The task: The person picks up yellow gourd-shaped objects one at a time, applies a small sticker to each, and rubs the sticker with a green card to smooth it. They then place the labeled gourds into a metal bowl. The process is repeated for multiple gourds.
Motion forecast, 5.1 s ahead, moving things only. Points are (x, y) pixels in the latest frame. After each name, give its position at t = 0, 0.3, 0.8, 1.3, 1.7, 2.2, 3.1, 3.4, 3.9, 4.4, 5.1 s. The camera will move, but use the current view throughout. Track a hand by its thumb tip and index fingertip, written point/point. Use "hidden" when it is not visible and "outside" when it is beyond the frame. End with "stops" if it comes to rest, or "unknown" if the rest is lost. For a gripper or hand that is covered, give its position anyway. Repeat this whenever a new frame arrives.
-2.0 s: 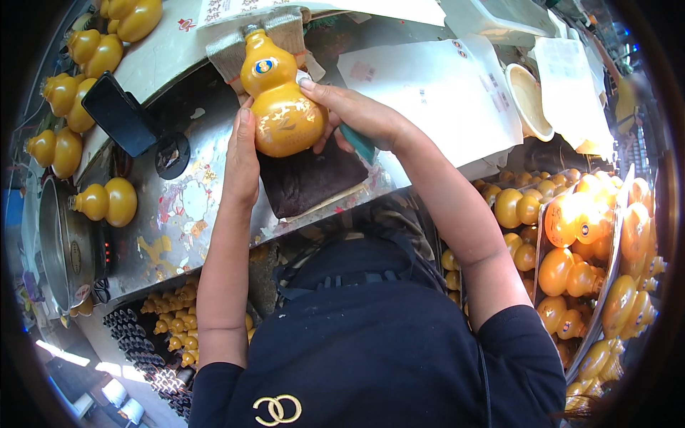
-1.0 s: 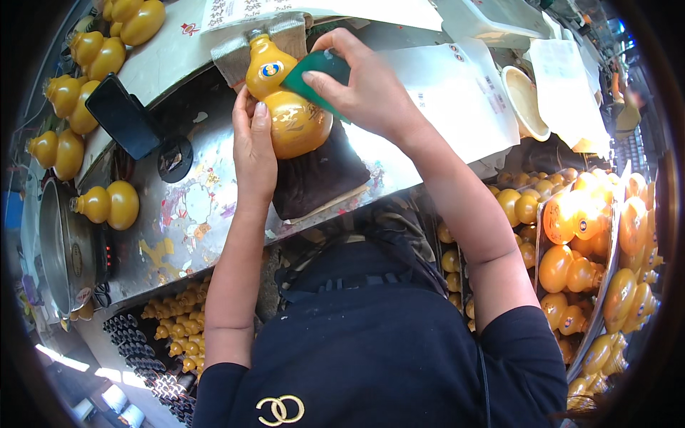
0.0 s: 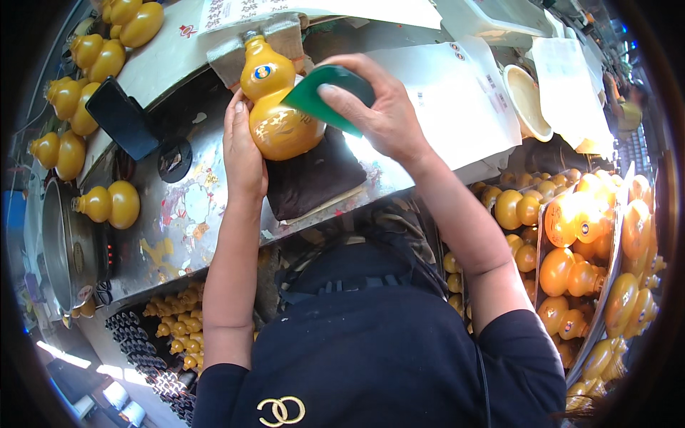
green card: (327, 96) (291, 83) (280, 87) (307, 81) (322, 102) (353, 99) (291, 87) (292, 70) (334, 96) (341, 111) (324, 83)
left hand: (237, 104)/(248, 87) (237, 105)/(250, 88) (230, 106)/(249, 89) (242, 104)/(251, 87) (240, 100)/(249, 85) (241, 102)/(255, 85) (248, 101)/(260, 87) (284, 101)/(257, 82) (250, 95)/(253, 83) (248, 102)/(265, 90) (245, 106)/(262, 96)
right hand: (323, 97)/(327, 74) (286, 84)/(284, 58) (273, 89)/(269, 61) (299, 83)/(302, 62) (316, 97)/(336, 80) (338, 102)/(362, 82) (284, 88)/(288, 63) (287, 75)/(295, 51) (334, 87)/(344, 84) (341, 116)/(359, 94) (325, 80)/(328, 68)

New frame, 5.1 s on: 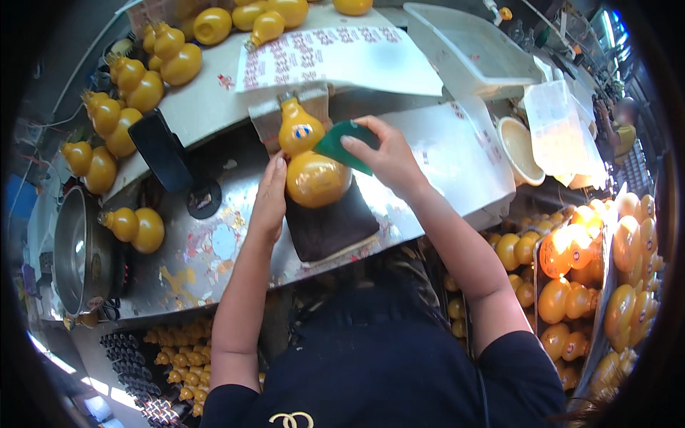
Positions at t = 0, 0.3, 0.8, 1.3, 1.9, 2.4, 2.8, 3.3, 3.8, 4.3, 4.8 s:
yellow gourd bottle with blue logo: (311, 157) (313, 166) (315, 199) (277, 235) (162, 345) (275, 328) hidden hidden hidden hidden (266, 326)
green card: (346, 144) (368, 153) (381, 247) (395, 246) (343, 261) (324, 285) (314, 155) (310, 57) (304, 12) (279, 237) (352, 264)
plain yellow gourd bottle: (274, 22) (274, 22) (274, 22) (274, 22) (274, 22) (274, 22) (274, 22) (280, 14) (287, 10) (231, 243) (235, 263)
left hand: (277, 159)/(289, 151) (283, 136)/(298, 134) (331, 222)/(318, 164) (248, 262)/(227, 234) (136, 350)/(126, 344) (273, 334)/(263, 331) (265, 324)/(269, 320) (265, 329)/(265, 329) (268, 344)/(268, 344) (182, 269)/(173, 252) (220, 249)/(204, 230)
right hand: (347, 142)/(349, 132) (384, 124)/(373, 130) (332, 205)/(333, 171) (374, 185)/(362, 158) (305, 214)/(291, 198) (293, 246)/(283, 230) (311, 248)/(303, 234) (273, 42)/(272, 38) outside (203, 218)/(210, 187) (301, 226)/(292, 205)

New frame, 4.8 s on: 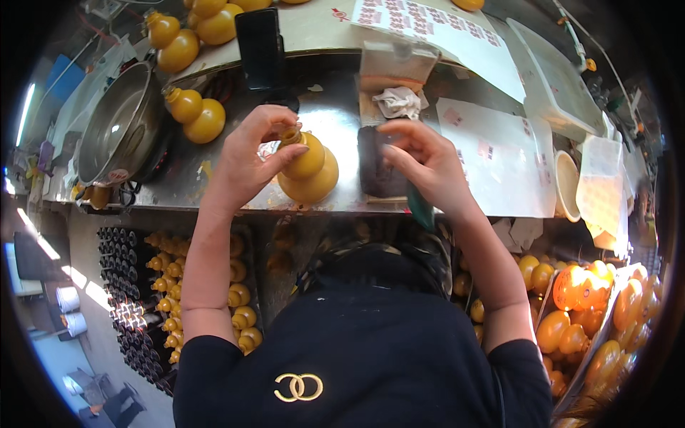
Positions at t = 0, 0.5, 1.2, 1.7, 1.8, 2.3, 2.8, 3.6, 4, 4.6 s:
green card: (420, 207) (434, 224) (430, 229) (427, 228) (426, 228) (428, 229) (423, 237) (438, 167) (477, 192) hidden
plain yellow gourd bottle: (306, 167) (199, 133) (111, 123) (111, 127) (110, 128) (107, 144) (80, 137) (404, 105) (404, 108) (398, 103)
left hand: (299, 148)/(292, 122) (151, 127)/(150, 121) (108, 124)/(109, 119) (107, 122)/(110, 119) (109, 121)/(111, 117) (111, 119)/(107, 113) (42, 116)/(41, 122) (407, 152)/(403, 85) (399, 147)/(412, 97) (394, 140)/(405, 92)
right hand: (387, 154)/(384, 134) (415, 178)/(409, 166) (413, 183)/(407, 176) (411, 181)/(407, 174) (410, 181)/(406, 173) (414, 183)/(408, 175) (397, 184)/(392, 175) (415, 113)/(414, 99) (478, 152)/(473, 135) (494, 227)/(503, 198)

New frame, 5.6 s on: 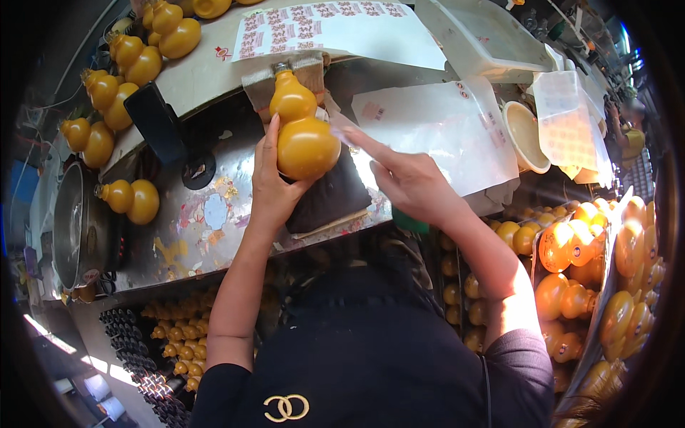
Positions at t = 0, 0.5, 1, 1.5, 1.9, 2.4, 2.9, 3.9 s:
green card: (410, 220) (389, 195) (376, 186) (374, 189) (374, 192) (373, 191) (377, 193) (371, 190)
small barcode sticker: (338, 133) (309, 150) stops
left hand: (320, 172)/(276, 115) (285, 145)/(264, 115) (299, 152)/(276, 120) (299, 134)/(281, 113) (299, 147)/(277, 118) (305, 158)/(279, 118) (304, 157)/(279, 120) (297, 145)/(279, 121)
right hand: (381, 171)/(352, 134) (348, 143)/(347, 111) (318, 143)/(319, 137) (319, 154)/(318, 130) (321, 152)/(319, 137) (317, 154)/(320, 138) (322, 157)/(317, 135) (321, 146)/(322, 138)

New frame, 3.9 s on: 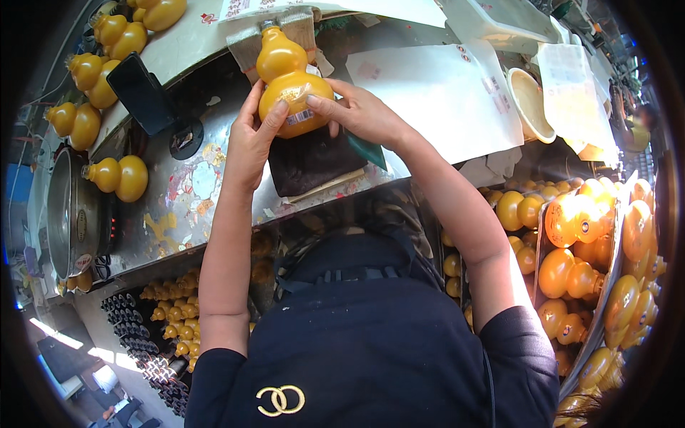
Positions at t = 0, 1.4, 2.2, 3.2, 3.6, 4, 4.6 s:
green card: (367, 150) (348, 126) (345, 123) (364, 124) (362, 131) (365, 130) (362, 145)
left hand: (285, 103)/(267, 82) (273, 105)/(266, 83) (293, 86)/(247, 72) (278, 85)/(258, 73) unknown
right hand: (310, 101)/(313, 97) (345, 125)/(360, 113) (360, 96)/(342, 103) (299, 85)/(317, 92) (302, 87)/(312, 90) (305, 80)/(312, 94) (307, 88)/(316, 90)

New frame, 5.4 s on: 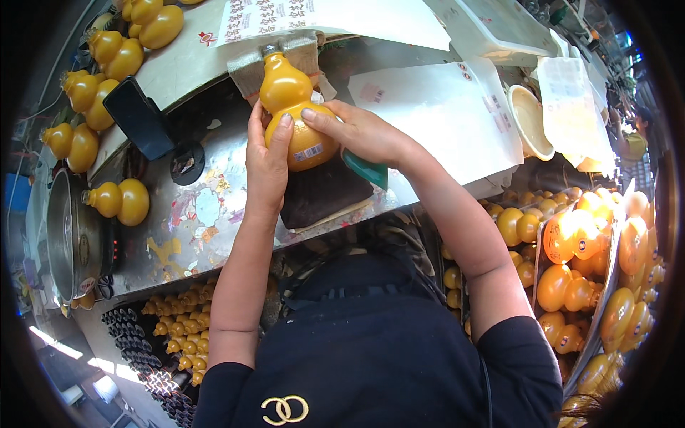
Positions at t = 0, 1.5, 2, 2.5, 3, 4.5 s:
green card: (367, 170) (336, 135) (347, 130) (308, 94) (316, 169) (342, 123)
left hand: (285, 116)/(270, 97) (276, 121)/(266, 100) stops
right hand: (307, 114)/(315, 115) (334, 135)/(352, 111) (341, 130)/(360, 104) (310, 101)/(301, 74) (335, 180)/(320, 176) (339, 118)/(353, 95)

